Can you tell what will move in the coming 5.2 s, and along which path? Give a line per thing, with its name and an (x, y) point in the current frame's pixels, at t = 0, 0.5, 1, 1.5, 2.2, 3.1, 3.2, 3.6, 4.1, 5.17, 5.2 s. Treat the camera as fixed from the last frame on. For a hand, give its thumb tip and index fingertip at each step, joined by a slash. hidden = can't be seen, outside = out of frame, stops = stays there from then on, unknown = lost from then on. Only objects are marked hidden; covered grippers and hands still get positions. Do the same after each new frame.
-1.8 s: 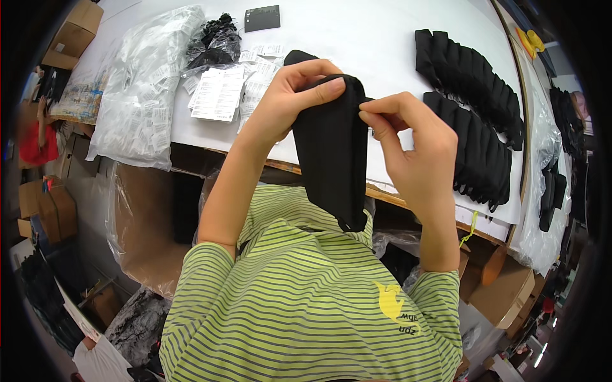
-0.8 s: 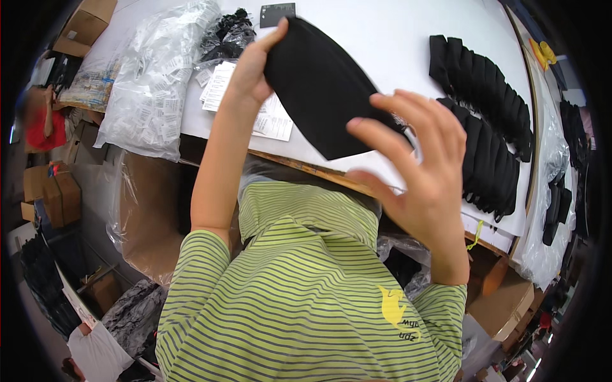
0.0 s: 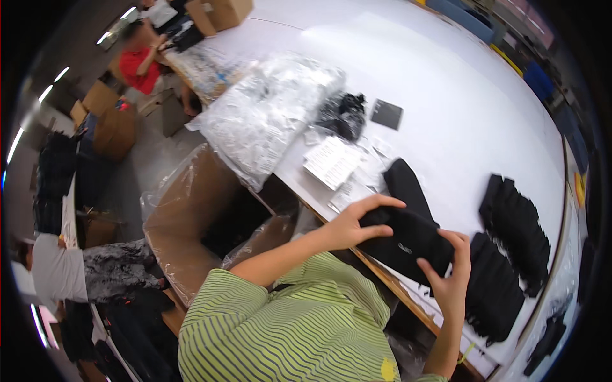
black zip pouch: (405, 243) (428, 258) (533, 320) (517, 320) (510, 310) stops
gray and black hang tags: (333, 160) (333, 160) (333, 160) (323, 156) (319, 156) (317, 160) (317, 160) (331, 170) (368, 232) (380, 258) (380, 258)
thin black tag string: hidden hidden hidden hidden hidden hidden (453, 237) (422, 261) (410, 269) (403, 265) (403, 265)
left hand: (388, 233)/(399, 206) (393, 219)/(393, 221) (311, 148)/(313, 137) (304, 146)/(304, 132) (302, 152)/(304, 134) (316, 168)/(300, 141) (314, 162)/(298, 143) (322, 159)/(315, 156) (377, 246)/(376, 216) (386, 260)/(390, 252) (387, 260)/(390, 252)
right hand: (421, 262)/(441, 231) (432, 271)/(432, 257) (520, 336)/(526, 337) (502, 328)/(516, 331) (490, 320)/(502, 320) (436, 238)/(438, 240) (448, 236)/(451, 237) (450, 265)/(452, 262) (407, 271)/(413, 267) (401, 263)/(402, 263) (400, 264)/(403, 263)

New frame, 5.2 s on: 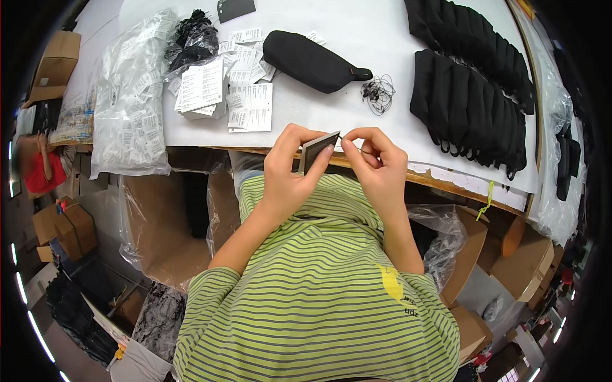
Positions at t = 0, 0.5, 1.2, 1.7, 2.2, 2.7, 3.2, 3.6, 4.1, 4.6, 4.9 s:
black zip pouch: (308, 61) (308, 61) (308, 61) (308, 63) (295, 98) (297, 98) (297, 101) (299, 102) (320, 104) (308, 105) (308, 105)
gray and black hang tags: (318, 151) (324, 153) (351, 149) (380, 156) (328, 137) (336, 137) (334, 143) (336, 146) (368, 158) (375, 134) (365, 136)
thin black tag string: (352, 144) (344, 140) (377, 142) (396, 143) (371, 142) (337, 142) (337, 152) (338, 160) hidden hidden hidden
left hand: (326, 150)/(323, 139) (327, 152)/(328, 143) (353, 98)/(350, 89) (361, 87)/(362, 79) (302, 152)/(300, 148) (305, 140)/(307, 138) (330, 155)/(325, 160) (334, 163)/(325, 162) (321, 106)/(346, 99) (293, 116)/(296, 99) (293, 114)/(296, 104)
right hand: (347, 144)/(350, 141) (345, 146)/(347, 142) (365, 152)/(366, 152) (384, 154)/(386, 158) (318, 157)/(317, 150) (364, 148)/(369, 138) (345, 148)/(343, 150) (342, 154)/(342, 156) (389, 143)/(386, 151) (398, 152)/(403, 145) (373, 157)/(368, 133)

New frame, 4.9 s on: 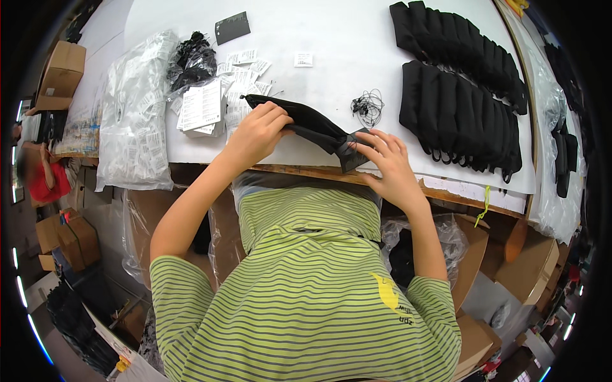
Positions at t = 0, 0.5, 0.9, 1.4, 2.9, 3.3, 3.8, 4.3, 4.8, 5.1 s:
black zip pouch: (301, 122) (304, 142) (323, 198) (323, 181) (303, 127) (304, 122) (337, 157) (309, 120) (307, 123) (304, 119)
gray and black hang tags: (356, 150) (443, 184) (429, 134) (327, 150) hidden hidden hidden hidden hidden hidden
thin black tag string: hidden (396, 149) (389, 172) hidden hidden hidden hidden hidden hidden hidden
left hand: (287, 132)/(289, 122) (283, 154)/(282, 140) (305, 217)/(301, 205) (308, 194)/(308, 179) (288, 139)/(296, 117) (311, 128)/(303, 111) (344, 158)/(343, 143) (305, 110)/(315, 109) (300, 108)/(309, 105) (298, 107)/(302, 100)
right hand: (365, 170)/(359, 147) (467, 185)/(439, 160) (436, 132)/(425, 136) (348, 159)/(353, 163) (339, 170)/(342, 153) (351, 159)/(352, 157) (379, 127)/(381, 116) (348, 187)/(355, 182) (341, 187)/(350, 183) (343, 174)/(348, 152)

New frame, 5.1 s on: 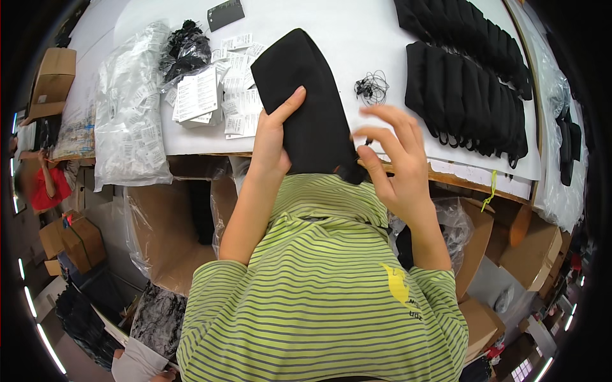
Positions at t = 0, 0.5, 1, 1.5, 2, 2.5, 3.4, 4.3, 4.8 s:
black zip pouch: (306, 103) (290, 92) (329, 124) (352, 144) (352, 109) (352, 96) (338, 41) (328, 20) (330, 21)
left hand: (300, 90)/(304, 83) (266, 79)/(280, 72) (299, 107)/(328, 106) (300, 135)/(303, 110) (332, 260)/(349, 247) (321, 230)/(348, 202) (344, 142)/(353, 115) (245, 188)/(249, 189) (244, 256)/(244, 256)
right hand: (351, 160)/(355, 138) (324, 247)/(300, 209) (360, 161)/(336, 128) (404, 145)/(400, 123) (406, 108)/(399, 110) (420, 83)/(395, 83) (410, 51)/(392, 44) (341, 43)/(352, 23) (379, 215)/(380, 219)

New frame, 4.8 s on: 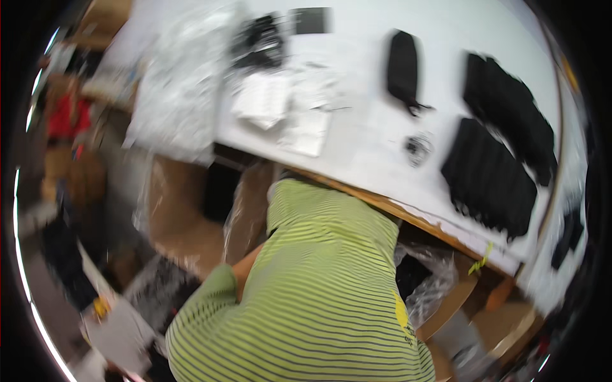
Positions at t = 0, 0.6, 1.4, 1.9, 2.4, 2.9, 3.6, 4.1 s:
black zip pouch: (403, 69) (403, 69) (403, 69) (403, 69) (404, 77) (398, 79) (421, 43) (425, 46)
black zip pouch: (474, 80) (474, 80) (474, 80) (474, 80) (474, 80) (474, 80) (440, 59) (436, 59)
left hand: (250, 244)/(250, 243) (234, 297)/(235, 296) (256, 199)/(256, 199) (396, 85)/(382, 70) (414, 78)/(398, 53) (407, 66)/(386, 64) (427, 37)/(412, 44) (438, 49)/(418, 37)
right hand: (382, 248)/(382, 252) (347, 248)/(349, 252) (375, 264)/(370, 268) (437, 173)/(439, 168) (422, 115)/(428, 100) (454, 118)/(464, 105) (451, 78)/(450, 68) (440, 58)/(447, 59)

